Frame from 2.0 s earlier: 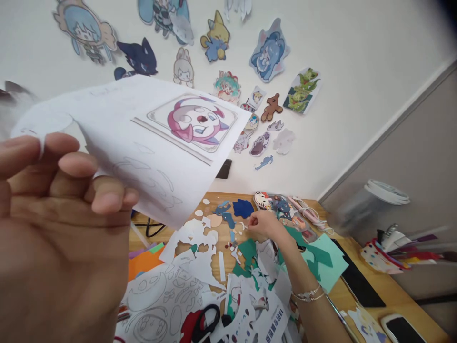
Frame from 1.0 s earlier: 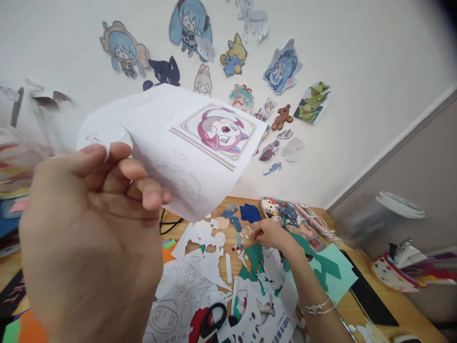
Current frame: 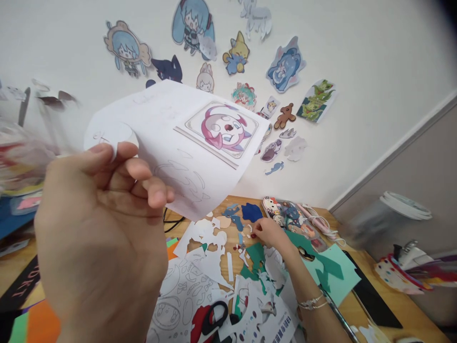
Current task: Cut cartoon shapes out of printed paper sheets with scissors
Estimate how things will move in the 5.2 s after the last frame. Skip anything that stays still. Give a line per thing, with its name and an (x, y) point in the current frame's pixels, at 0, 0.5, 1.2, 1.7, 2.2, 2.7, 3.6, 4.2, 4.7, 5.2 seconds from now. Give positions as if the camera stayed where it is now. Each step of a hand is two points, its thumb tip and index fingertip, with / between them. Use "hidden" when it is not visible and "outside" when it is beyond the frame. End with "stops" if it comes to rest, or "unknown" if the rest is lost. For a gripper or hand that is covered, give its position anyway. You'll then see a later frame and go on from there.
right hand: (252, 230)/(255, 231) (252, 229)/(255, 227) (254, 225)/(255, 224) (253, 227)/(255, 228) (249, 226)/(252, 227) (248, 222)/(250, 222) (248, 221)/(250, 221) (246, 231)/(249, 232) stops

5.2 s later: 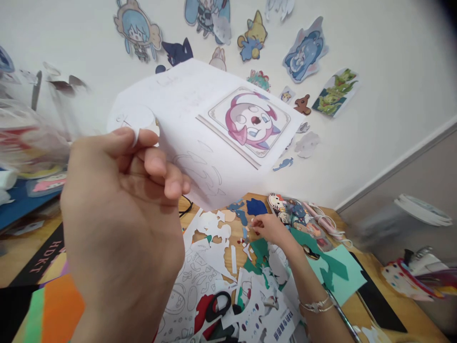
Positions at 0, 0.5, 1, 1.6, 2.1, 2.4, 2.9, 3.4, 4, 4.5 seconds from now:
right hand: (250, 226)/(252, 227) (246, 227)/(248, 226) (250, 227)/(253, 227) (247, 235)/(251, 236) (248, 234)/(253, 237) (248, 233)/(251, 234) (248, 235)/(252, 237) (249, 236)/(255, 239) (250, 234)/(254, 236) (251, 247)/(254, 247)

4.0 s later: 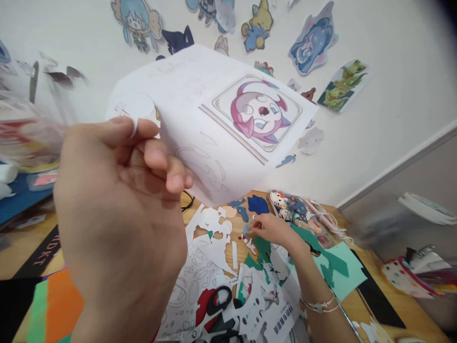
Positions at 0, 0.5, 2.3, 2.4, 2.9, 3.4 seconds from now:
white sheet with pink cartoon print: (214, 118) (214, 117) hidden hidden hidden outside
white paper scrap with cut-out holes: (211, 230) (211, 230) (214, 224) (213, 225) (215, 221) (170, 208)
left hand: (125, 129)/(140, 135) (125, 127)/(140, 135) (200, 229)/(197, 218) (199, 227)/(197, 218) (206, 226)/(202, 215) (137, 207)/(132, 203)
right hand: (251, 231)/(255, 233) (252, 243)/(255, 243) unknown

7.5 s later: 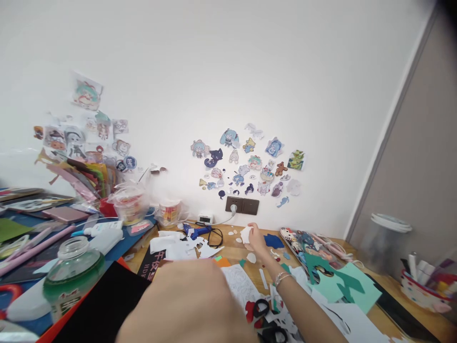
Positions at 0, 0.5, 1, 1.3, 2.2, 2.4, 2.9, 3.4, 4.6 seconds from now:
large white rounded paper cutout: (246, 234) (247, 256) (272, 297) (276, 298) (277, 299) (277, 299) (278, 296) stops
right hand: (247, 228)/(247, 226) (253, 247)/(251, 247) (277, 293)/(278, 289) (282, 294)/(283, 293) (282, 295)/(284, 294) stops

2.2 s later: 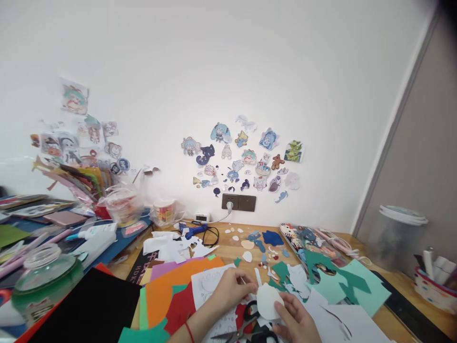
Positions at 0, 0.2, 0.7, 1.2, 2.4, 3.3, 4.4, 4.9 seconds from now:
large white rounded paper cutout: (269, 301) (269, 302) (269, 299) (267, 300) (266, 299) (267, 300) hidden (258, 307)
small white oval paper cutout: (247, 256) (247, 256) (247, 256) (247, 256) (247, 256) (247, 256) (251, 251) (263, 255)
left hand: (257, 284)/(255, 290) (257, 284)/(255, 289) (255, 279)/(255, 284) (256, 281)/(255, 287) (251, 272)/(251, 274) (255, 279)/(255, 285) unknown
right hand: (274, 298)/(278, 296) (274, 297)/(279, 295) (274, 299)/(279, 296) (274, 298)/(278, 297) (274, 298)/(279, 299) (274, 298)/(278, 299) (246, 250)/(246, 247) (264, 250)/(263, 251)

